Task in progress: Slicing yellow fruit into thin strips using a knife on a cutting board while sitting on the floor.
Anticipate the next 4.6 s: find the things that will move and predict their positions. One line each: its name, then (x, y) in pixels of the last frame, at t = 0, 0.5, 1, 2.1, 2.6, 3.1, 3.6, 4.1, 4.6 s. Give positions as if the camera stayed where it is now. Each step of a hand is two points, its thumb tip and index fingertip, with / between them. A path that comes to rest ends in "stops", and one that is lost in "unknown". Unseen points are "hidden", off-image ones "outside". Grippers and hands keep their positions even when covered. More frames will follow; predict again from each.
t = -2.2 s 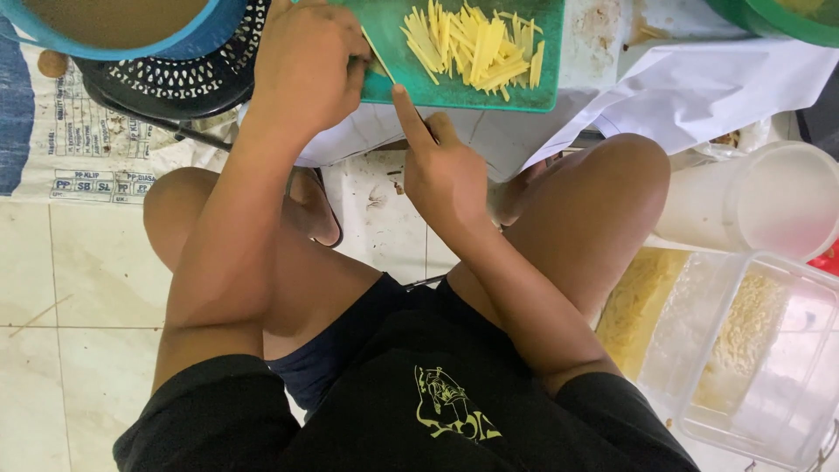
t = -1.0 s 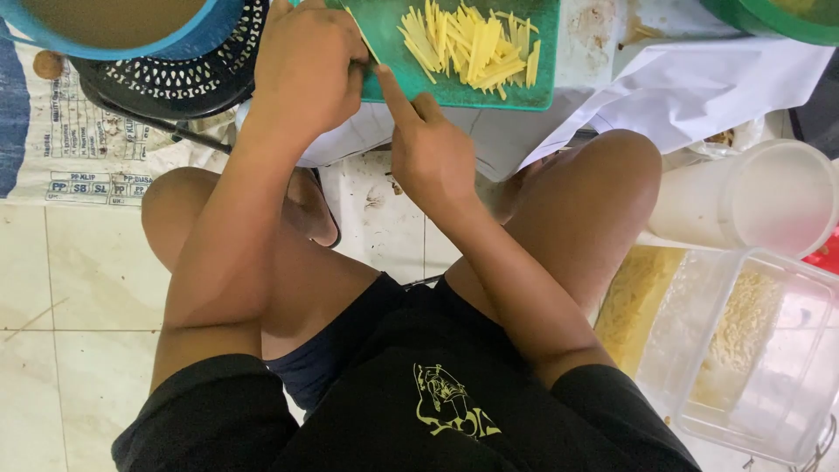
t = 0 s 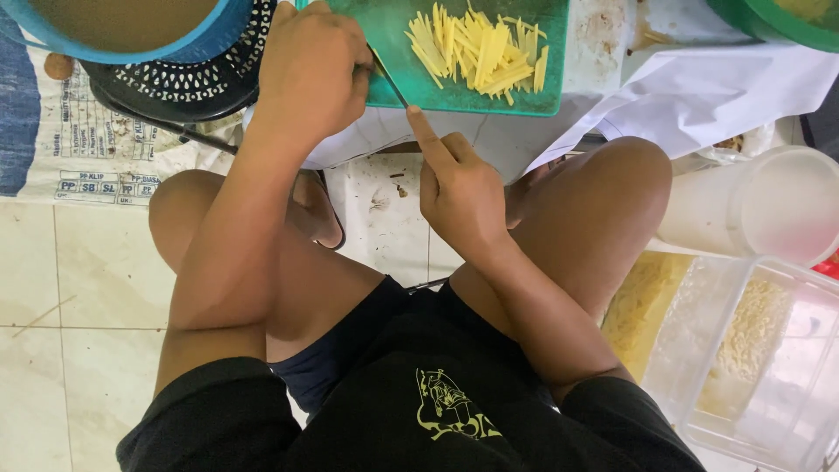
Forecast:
black-handled knife: (406, 105) (393, 78) (422, 74) (393, 87) (405, 79) (391, 90) (390, 87) (401, 102) (488, 79)
pile of thin yellow strips: (480, 51) (480, 51) (480, 51) (480, 51) (480, 51) (480, 51) (480, 51) (480, 51) (506, 57)
left hand: (353, 65)/(359, 68) (353, 70)/(357, 73) (350, 65)/(355, 67) (350, 65)/(350, 68) (352, 63)/(352, 64) (334, 63)/(336, 61) (349, 74)/(349, 76) (310, 27)/(320, 21) (441, 91)/(458, 51)
right hand: (433, 160)/(414, 112) (418, 136)/(398, 84) (440, 132)/(431, 79) (416, 141)/(398, 93) (429, 134)/(410, 83) (419, 145)/(397, 97) (417, 139)/(398, 90) (432, 149)/(412, 103) (504, 132)/(490, 91)

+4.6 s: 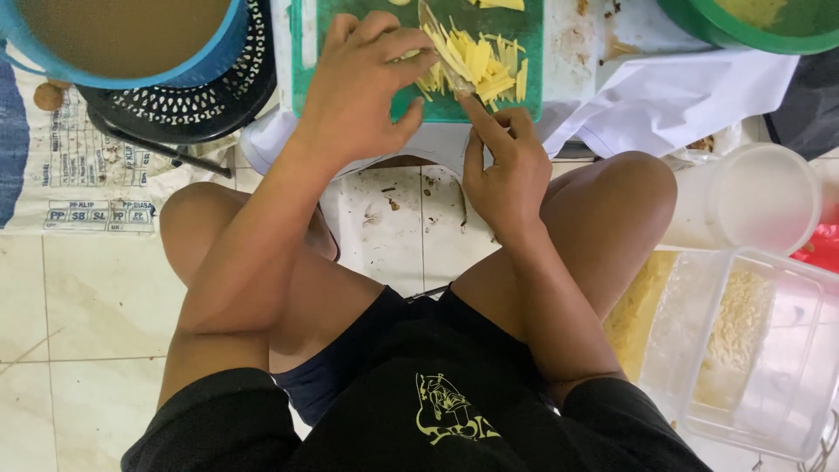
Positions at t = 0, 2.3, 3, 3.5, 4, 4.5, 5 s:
black-handled knife: (461, 87) hidden hidden outside (367, 65) (369, 85) (367, 96)
yellow fruit slice: hidden hidden (350, 47) (345, 78) (336, 68) (333, 63) (336, 70)
pile of thin yellow strips: (477, 66) (444, 72) stops
left hand: (418, 99)/(432, 61) (388, 8)/outside (336, 47)/(352, 14) (322, 78)/(333, 39) (316, 74)/(324, 76) (321, 78)/(331, 67) (328, 90)/(335, 76)

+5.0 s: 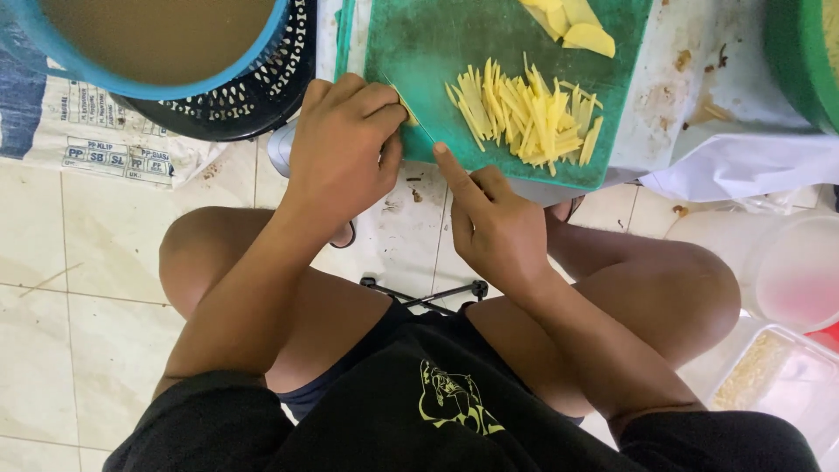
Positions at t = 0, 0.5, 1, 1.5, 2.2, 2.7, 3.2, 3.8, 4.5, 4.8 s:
black-handled knife: (435, 143) (428, 149) (450, 163) (447, 171) (427, 143) (450, 155) (438, 165) (457, 142) (436, 156) (430, 144)
right hand: (465, 194)/(442, 150) (459, 197)/(436, 155) (482, 207)/(458, 169) (478, 215)/(455, 177) (457, 190)/(434, 150) (479, 200)/(459, 161) (469, 209)/(446, 169) (482, 187)/(465, 146) (466, 201)/(443, 161) (460, 191)/(442, 147)

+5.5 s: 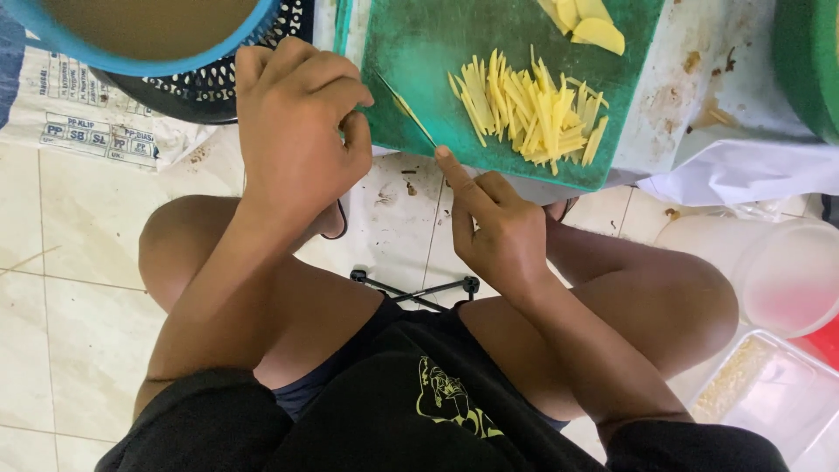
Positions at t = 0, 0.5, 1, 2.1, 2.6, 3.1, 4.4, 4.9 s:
black-handled knife: (437, 147) (429, 135) (446, 151) (534, 125) (526, 130) (787, 72) outside outside
pile of thin yellow strips: (530, 110) (530, 110) (530, 110) (565, 92) (582, 104) (611, 153) stops
pile of yellow fruit slices: (582, 22) (582, 22) (582, 22) (582, 22) (582, 22) (582, 22) outside outside
left hand: (348, 106)/(366, 107) (379, 129)/(395, 113) (352, 103)/(376, 100) (478, 139)/(514, 86) (501, 142)/(538, 92) outside outside outside
right hand: (467, 192)/(444, 153) (459, 186)/(437, 142) (481, 191)/(457, 153) (553, 173)/(529, 136) (543, 183)/(519, 141) (763, 128)/(829, 53) (812, 19)/outside (771, 11)/outside

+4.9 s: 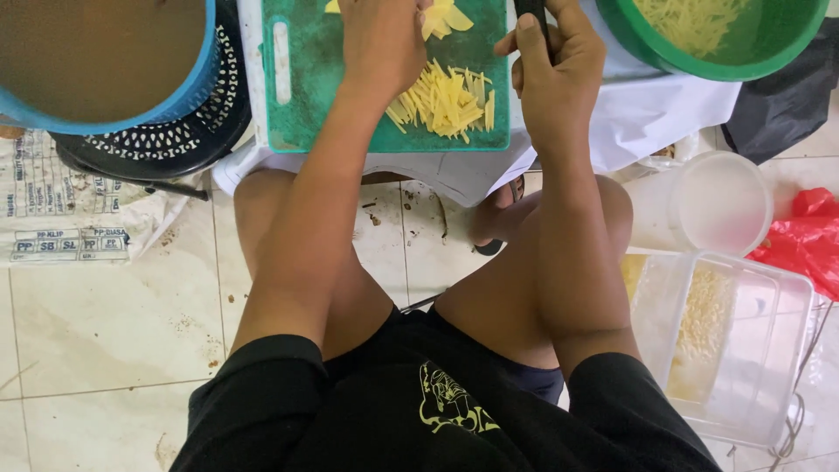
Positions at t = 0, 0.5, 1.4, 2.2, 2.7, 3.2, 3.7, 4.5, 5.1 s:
black-handled knife: (530, 13) (476, 34) (396, 112) (384, 123) (358, 117) (354, 120) (367, 100) (351, 118) (374, 101)
yellow fruit slice: hidden hidden (316, 62) (340, 88) (331, 91) stops
pile of thin yellow strips: (443, 100) (443, 100) (426, 95) (415, 84) stops
pile of yellow fruit slices: (444, 17) (431, 13) (422, 20) (422, 20) hidden hidden hidden hidden hidden
left hand: (415, 19)/(422, 9) (364, 2)/(359, 2) (308, 60)/(314, 63) (326, 95)/(322, 91) (310, 93)/(317, 97) stops
right hand: (525, 25)/outside (489, 59)/(484, 25) (416, 157)/(406, 113) (403, 162)/(394, 116) (386, 161)/(365, 121) (380, 165)/(359, 123) (394, 149)/(374, 104) (379, 163)/(357, 122) (397, 151)/(379, 105)

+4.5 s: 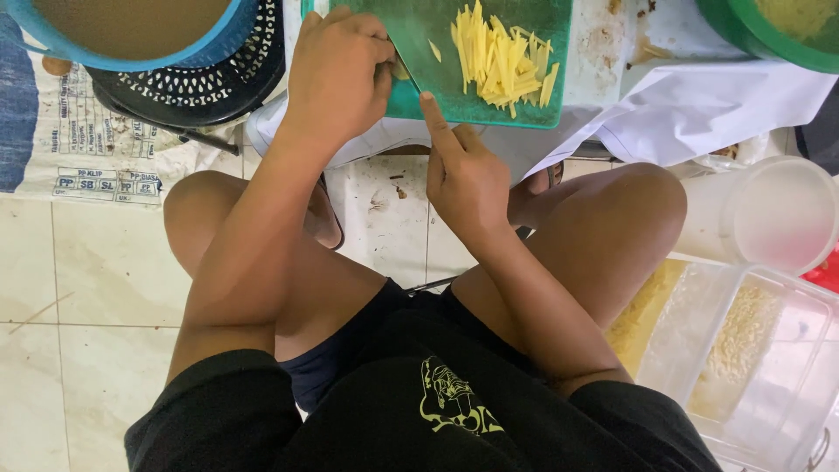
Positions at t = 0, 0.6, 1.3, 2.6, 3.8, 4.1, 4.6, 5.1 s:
black-handled knife: (421, 92) (447, 75) (411, 77) (431, 76) (430, 84) (415, 98) (417, 94) (409, 83)
right hand: (442, 143)/(428, 97) (463, 133)/(454, 81) (433, 130)/(418, 82) (447, 129)/(437, 78) (449, 135)/(436, 86) (439, 147)/(424, 102) (438, 143)/(424, 99) (430, 134)/(416, 88)

